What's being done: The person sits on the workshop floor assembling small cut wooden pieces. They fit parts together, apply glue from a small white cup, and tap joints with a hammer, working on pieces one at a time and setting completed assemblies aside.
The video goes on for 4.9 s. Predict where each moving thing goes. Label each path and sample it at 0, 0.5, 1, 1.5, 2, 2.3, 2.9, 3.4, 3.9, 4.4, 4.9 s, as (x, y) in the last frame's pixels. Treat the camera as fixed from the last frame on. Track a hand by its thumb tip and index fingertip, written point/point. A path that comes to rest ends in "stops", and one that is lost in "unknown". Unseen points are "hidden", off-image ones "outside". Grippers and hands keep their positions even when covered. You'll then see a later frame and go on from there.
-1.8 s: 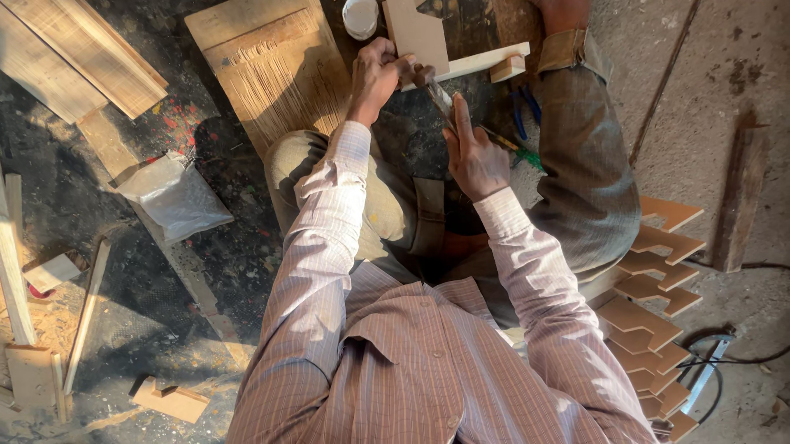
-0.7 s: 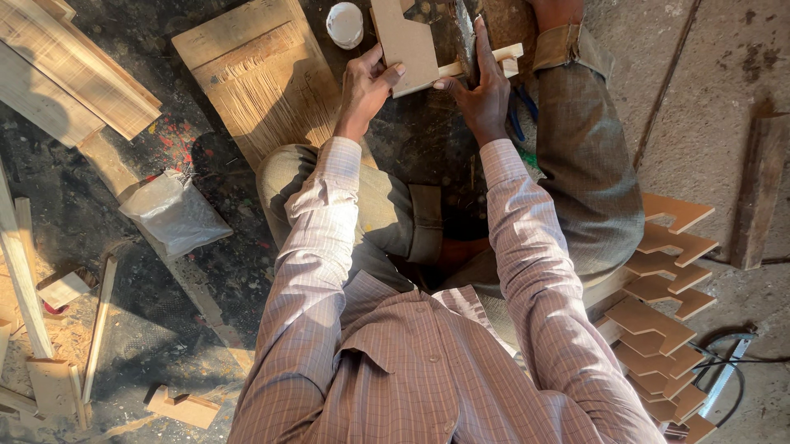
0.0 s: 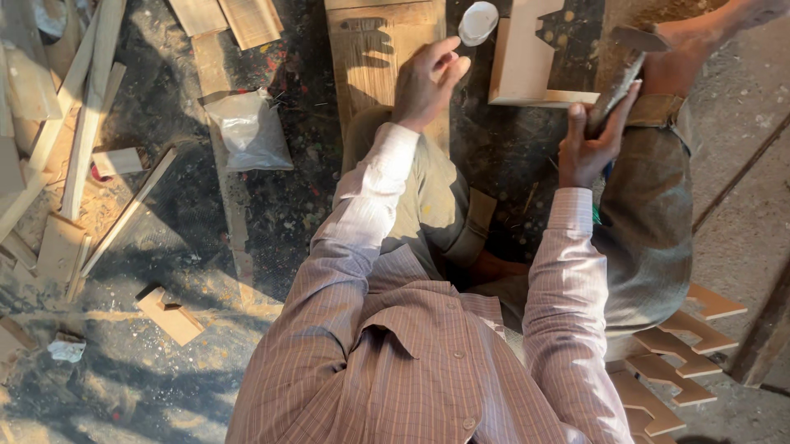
hammer with wooden handle: (620, 81) (586, 166) (587, 165) (597, 151) (604, 148) (603, 148) (582, 134) (558, 117) (589, 113) (553, 118) (576, 114)
left hand: (467, 58)/(459, 34) (304, 102)/(306, 97) (347, 85)/(337, 64) (534, 83)/(543, 76) (529, 86)/(537, 67) (528, 88)/(537, 68) (532, 95)/(539, 76) (531, 94)/(535, 80) (536, 93)/(536, 73) (534, 95)/(533, 74) (531, 99)/(533, 79)
right hand: (576, 102)/(639, 86) (540, 197)/(597, 176) (551, 191)/(599, 169) (562, 175)/(601, 158) (584, 177)/(609, 159) (583, 177)/(608, 160) (562, 167)/(604, 146) (548, 156)/(582, 127) (568, 151)/(612, 125) (546, 158)/(576, 131) (559, 150)/(599, 122)

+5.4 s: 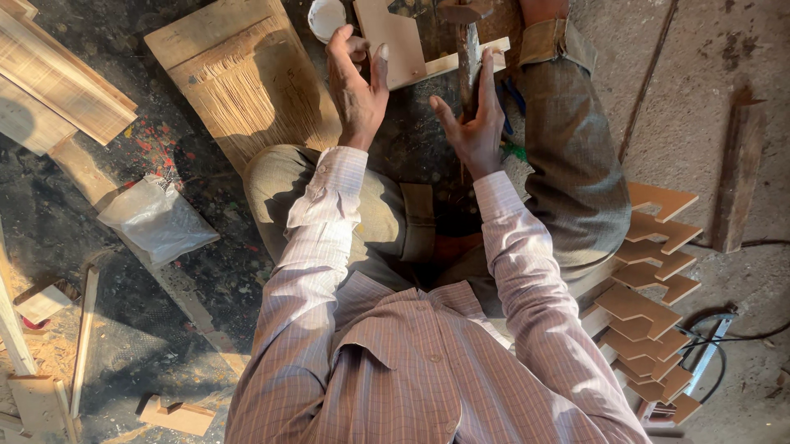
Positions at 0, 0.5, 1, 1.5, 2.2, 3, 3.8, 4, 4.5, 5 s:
hammer with wooden handle: (468, 52) (440, 28) (460, 25) (437, 88) (434, 94) (446, 84) (473, 96) (446, 83) (449, 151) hidden
wooden assembly with two notched side panels: (413, 55) (412, 49) (411, 47) (409, 49) (409, 46) (409, 45) (413, 52) (408, 49) (411, 57) (476, 168)
left hand: (386, 55)/(353, 32) (407, 49)/(371, 6) (407, 49)/(380, 15) (405, 54)/(379, 21) (404, 50)/(384, 24) (404, 48)/(381, 22) (404, 54)/(383, 29) (405, 54)/(381, 25) (391, 50)/(381, 36) (386, 179)/(398, 165)
right hand: (432, 102)/(492, 51) (417, 78)/(469, 17) (447, 66)/(480, 22) (445, 134)/(458, 92) (440, 136)/(453, 95) (446, 131)/(464, 92) (460, 127)/(492, 98) (445, 126)/(461, 90) (451, 182)/(488, 149) (414, 244)/(541, 165)

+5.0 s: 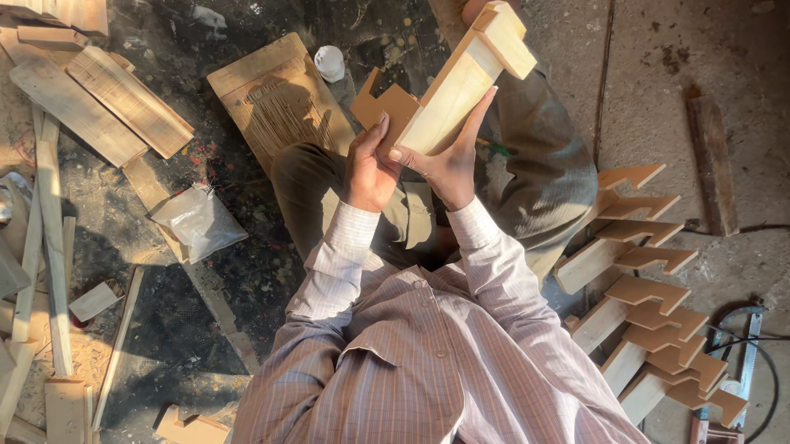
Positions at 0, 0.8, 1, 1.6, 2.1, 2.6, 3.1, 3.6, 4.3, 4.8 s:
wooden assembly with two notched side panels: (442, 96) (489, 201) (498, 222) (516, 351) (525, 385) (506, 349) (538, 335) hidden hidden hidden
left hand: (378, 121)/(387, 113) (397, 200)/(413, 183) (412, 217)/(429, 204) (497, 327)/(509, 304) (507, 275)/(508, 255) (438, 249)/(437, 236) (367, 233)/(370, 221) (244, 245)/(230, 241) (220, 280)/(207, 283) (164, 121)/(124, 139)
right hand: (399, 156)/(493, 94) (491, 256)/(507, 201) (537, 240)/(516, 242) (521, 419)/(503, 341) (488, 391)/(529, 388) (473, 365)/(512, 362) (516, 327)/(553, 322) (534, 282)/(567, 270) (483, 208)/(499, 183) (440, 199)/(449, 172)

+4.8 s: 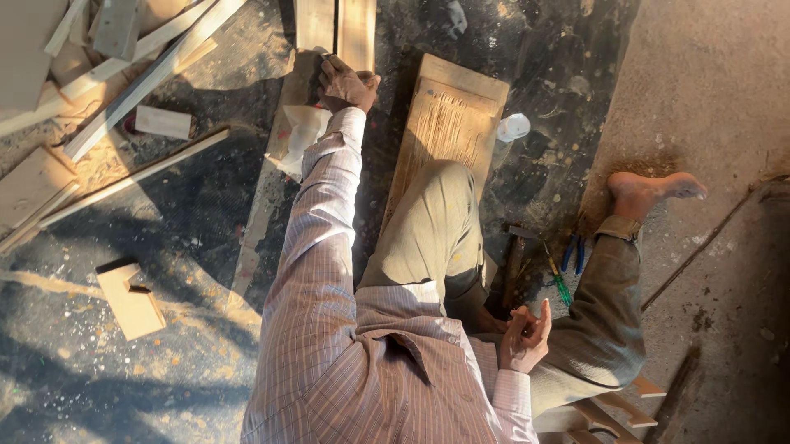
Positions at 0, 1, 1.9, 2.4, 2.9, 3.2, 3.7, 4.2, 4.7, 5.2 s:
pale wooden plank with cross block: (355, 35) (515, 144) (560, 201) (556, 191) (548, 183) (538, 179) (535, 180) (543, 178) (553, 183) (551, 188)
left hand: (375, 75)/(336, 59) (490, 225)/(502, 191) (514, 200)/(521, 173) (514, 191)/(529, 170) (516, 173)/(523, 166) (508, 171)/(523, 160) (507, 172)/(517, 165) (512, 173)/(519, 165) (515, 171)/(525, 164) (505, 179)/(522, 166)
right hand: (522, 311)/(546, 299) (532, 251)/(523, 229) (581, 228)/(629, 219) (573, 218)/(616, 209) (526, 148)/(535, 127) (504, 149)/(510, 127) (500, 149)/(505, 132) (523, 154)/(517, 140) (575, 211)/(590, 196) (546, 231)/(580, 205)

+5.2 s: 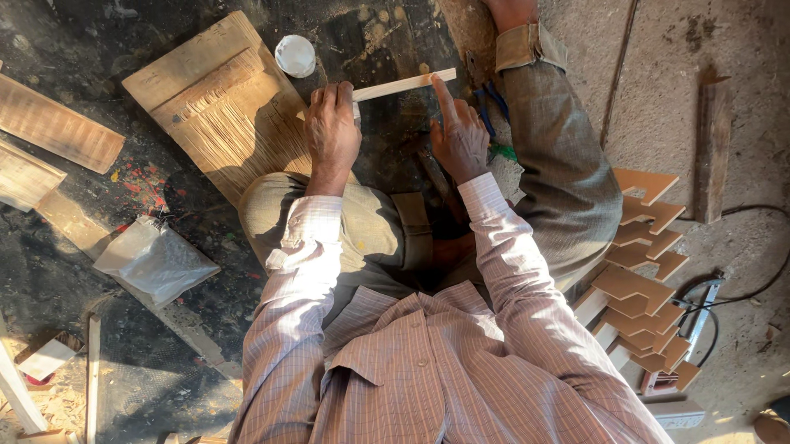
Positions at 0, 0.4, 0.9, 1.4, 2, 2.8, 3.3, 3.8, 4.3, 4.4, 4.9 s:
pale wooden plank with cross block: (395, 86) (395, 87) (394, 87) (394, 87) (395, 87) (395, 87) (395, 87) (380, 87) (379, 85) (379, 84) (394, 83)
right hand: (436, 125)/(439, 76) (444, 114)/(473, 67) (437, 125)/(447, 74) (447, 120)/(474, 66) (401, 135)/(430, 73) (423, 133)/(432, 84) (443, 117)/(465, 72) (329, 72)/(308, 41) (315, 63)/(319, 51) (313, 65)/(323, 50) (454, 52)/outside

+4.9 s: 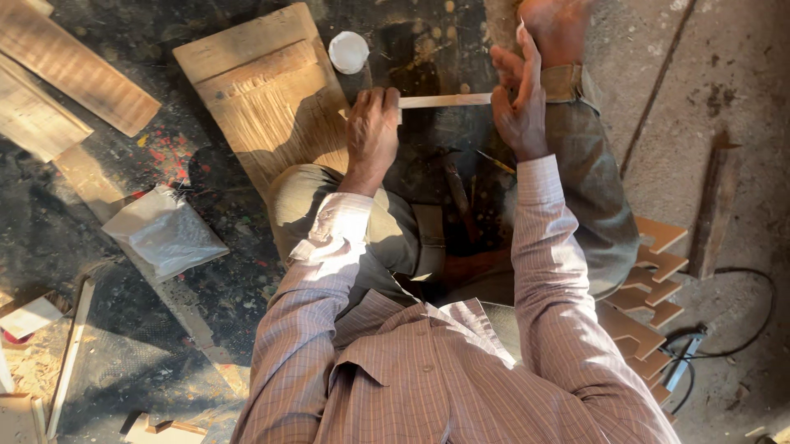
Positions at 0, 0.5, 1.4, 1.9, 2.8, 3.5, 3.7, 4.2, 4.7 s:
pale wooden plank with cross block: (438, 101) (441, 104) (444, 97) (437, 98) (442, 104) (443, 110) (466, 110) (450, 103) (444, 102)
notched brown fibreboard panel: (164, 432) (164, 432) (164, 432) (150, 433) (261, 156) (344, 104) (444, 74) (472, 64) (472, 70)
notched brown fibreboard panel: hidden hidden hidden (157, 426) (262, 158) (242, 169) stops
left hand: (388, 111)/(391, 98) (388, 122)/(392, 93) (242, 338)/(213, 346) (196, 428)/outside (275, 199)/(235, 172) (331, 149)/(312, 109) (427, 103)/(427, 60) (459, 72)/(464, 38) (460, 73)/(464, 40)
right hand: (502, 82)/(524, 35) (481, 106)/(522, 58) (490, 105)/(513, 52) (484, 108)/(506, 52) (481, 109)/(514, 57) (482, 108)/(527, 63) (481, 104)/(529, 62) (495, 113)/(541, 68) (498, 97)/(552, 77)

